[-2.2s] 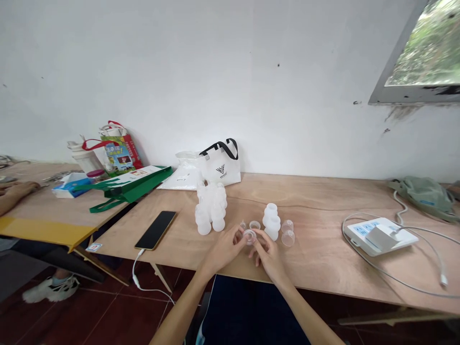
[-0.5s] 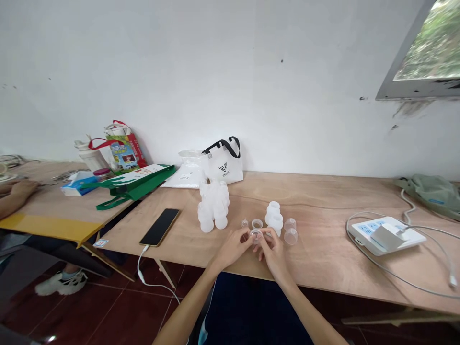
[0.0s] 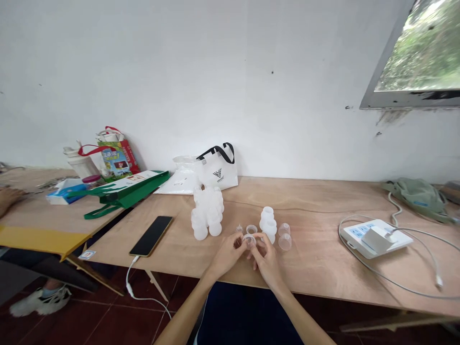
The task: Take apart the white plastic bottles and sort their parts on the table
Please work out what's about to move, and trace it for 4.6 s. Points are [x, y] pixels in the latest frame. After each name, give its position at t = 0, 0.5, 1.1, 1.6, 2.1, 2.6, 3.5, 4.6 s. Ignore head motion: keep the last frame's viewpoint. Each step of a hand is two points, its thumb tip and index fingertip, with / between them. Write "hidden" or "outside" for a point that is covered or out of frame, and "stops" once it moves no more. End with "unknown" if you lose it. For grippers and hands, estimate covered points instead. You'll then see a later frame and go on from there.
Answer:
clear screw ring with nipple: [249, 241] [251, 241] [244, 239] [247, 238] [244, 231] [243, 232] [245, 230] [242, 234]
white plastic bottle: [269, 230] [269, 230] [269, 230] [269, 230] [269, 230] [268, 231] [265, 240] [261, 244]
left hand: [252, 240]/[245, 251] [254, 241]/[248, 252] [246, 234]/[243, 248] [246, 237]/[246, 245] [243, 235]/[247, 230] [242, 236]/[244, 227] [246, 234]/[245, 220] [243, 236]/[243, 221]
right hand: [250, 241]/[251, 241] [250, 242]/[254, 244] [248, 243]/[245, 238] [252, 242]/[247, 231] [261, 243]/[252, 227] [267, 235]/[270, 227] [260, 243]/[262, 226] [256, 244]/[253, 230]

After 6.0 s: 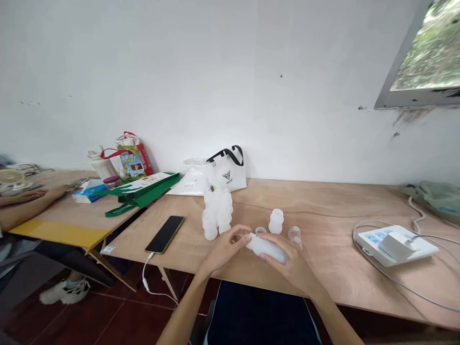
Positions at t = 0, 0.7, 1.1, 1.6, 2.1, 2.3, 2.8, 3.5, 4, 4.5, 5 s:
clear screw ring with nipple: [250, 241] [251, 239] [252, 234] [258, 233] [284, 222] [289, 236] [252, 249] [259, 239] [258, 238] [265, 244] [256, 237]
white plastic bottle: [269, 250] [271, 248] [268, 245] [276, 243] [301, 234] [305, 244] [270, 255] [278, 249] [275, 248] [283, 256] [269, 258]
clear dome cap: [296, 245] [296, 245] [296, 245] [296, 245] [296, 245] [288, 244] [272, 240] [250, 235] [248, 234] [255, 239] [249, 231]
left hand: [252, 239]/[253, 230] [256, 246]/[257, 235] [258, 244]/[254, 223] [261, 244]/[254, 222] [256, 240]/[254, 224] [257, 245]/[260, 232] [263, 260]/[264, 248] [257, 237]/[253, 231] [254, 237]/[250, 229] [263, 250]/[262, 235] [254, 239]/[252, 225]
right hand: [262, 253]/[258, 236] [263, 252]/[258, 236] [261, 251]/[260, 230] [268, 250]/[266, 233] [294, 239]/[291, 225] [302, 250]/[297, 234] [268, 266]/[261, 248] [274, 255]/[269, 236] [271, 250]/[267, 233] [275, 255]/[269, 250] [264, 253]/[256, 247]

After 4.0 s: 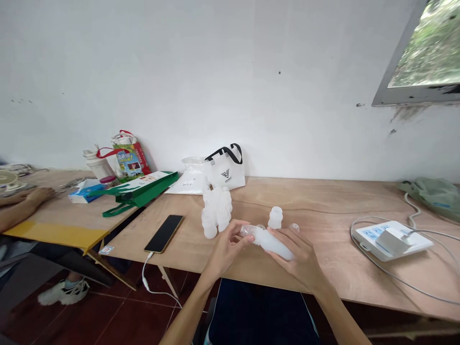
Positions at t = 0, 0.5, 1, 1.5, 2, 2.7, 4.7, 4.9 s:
clear screw ring with nipple: [257, 236] [265, 241] [256, 234] [267, 232] [268, 227] [238, 230] hidden hidden
white plastic bottle: [275, 245] [283, 253] [269, 255] [265, 240] [266, 236] [252, 237] hidden hidden
clear dome cap: [248, 232] [255, 237] [249, 229] [268, 229] [268, 223] [231, 226] hidden hidden
left hand: [254, 235]/[250, 227] [263, 248]/[262, 232] [254, 237]/[252, 222] [253, 235]/[255, 231] [258, 247]/[258, 243] [250, 238]/[238, 218] unknown
right hand: [271, 247]/[267, 231] [275, 252]/[269, 247] [264, 251]/[256, 245] [265, 245]/[266, 235] [266, 242]/[271, 241] [266, 252]/[263, 233] [289, 242]/[294, 248] [276, 246]/[278, 250]

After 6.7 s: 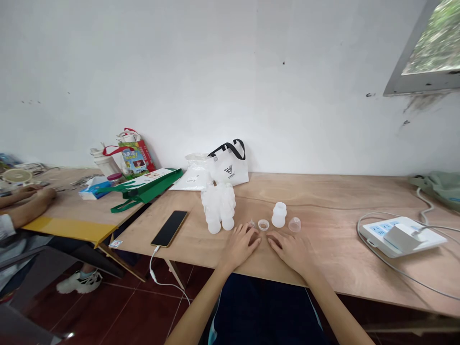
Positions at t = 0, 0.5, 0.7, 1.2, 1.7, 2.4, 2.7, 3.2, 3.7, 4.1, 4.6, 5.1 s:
white plastic bottle: [279, 215] [279, 215] [279, 215] [279, 215] [279, 215] [279, 215] [278, 215] [278, 215] [281, 222] [289, 220] [282, 226] [274, 231]
clear silicone nipple: [252, 224] [252, 224] [252, 224] [252, 224] [252, 224] [255, 232] [256, 235] hidden hidden hidden hidden hidden
left hand: [259, 239]/[259, 236] [260, 239]/[259, 236] [260, 239]/[259, 236] [259, 239]/[257, 234] [258, 239]/[258, 228] [255, 235]/[260, 231] [260, 243]/[263, 235] [255, 241]/[269, 231] [255, 239]/[266, 234] [255, 239]/[266, 231] [253, 239]/[262, 237] [254, 235]/[262, 235]
right hand: [270, 238]/[268, 237] [271, 238]/[268, 237] [271, 238]/[268, 237] [272, 238]/[269, 237] [272, 236]/[270, 234] [273, 233]/[271, 227] [286, 224]/[284, 212] [278, 213]/[283, 206] [280, 225]/[288, 212] [289, 222]/[295, 210] unknown

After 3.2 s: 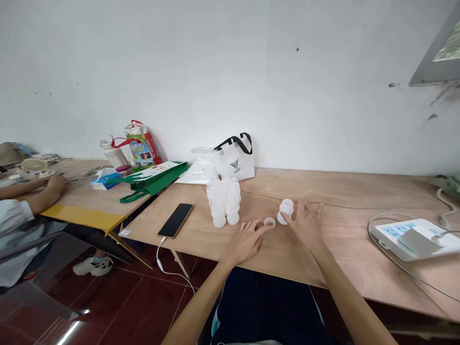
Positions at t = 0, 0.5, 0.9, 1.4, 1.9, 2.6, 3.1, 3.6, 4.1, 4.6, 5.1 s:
white plastic bottle: [285, 212] [288, 219] [297, 217] [288, 223] [280, 228] [288, 209] [284, 206] stops
clear silicone nipple: hidden hidden hidden hidden hidden [258, 229] [253, 221] [258, 224] [263, 229] [268, 228] [271, 228]
left hand: [260, 236]/[274, 227] [260, 235]/[271, 230] [260, 235]/[271, 227] [258, 235]/[267, 233] [259, 230]/[267, 231] [259, 233]/[264, 226] [251, 221]/[257, 218] [259, 220]/[259, 218] [267, 226]/[260, 208] [268, 225]/[266, 227] [272, 229]/[269, 233]
right hand: [285, 209]/[290, 203] [287, 222]/[296, 209] [297, 219]/[303, 208] unknown

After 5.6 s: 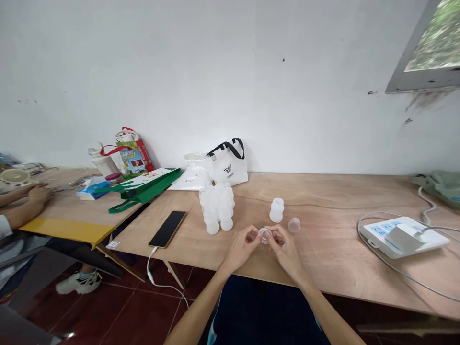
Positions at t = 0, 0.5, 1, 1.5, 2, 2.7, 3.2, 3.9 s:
left hand: [265, 234]/[262, 241] [265, 233]/[263, 241] [264, 235]/[263, 241] [261, 235]/[261, 240] [263, 235]/[262, 240] [263, 243]/[261, 246] [266, 240]/[262, 244] [259, 230]/[262, 227]
right hand: [265, 232]/[264, 235] [266, 231]/[264, 234] [265, 232]/[264, 235] [262, 235]/[262, 234] [261, 235]/[265, 235] [265, 239]/[269, 240] [264, 235]/[270, 237] [288, 222]/[287, 211]

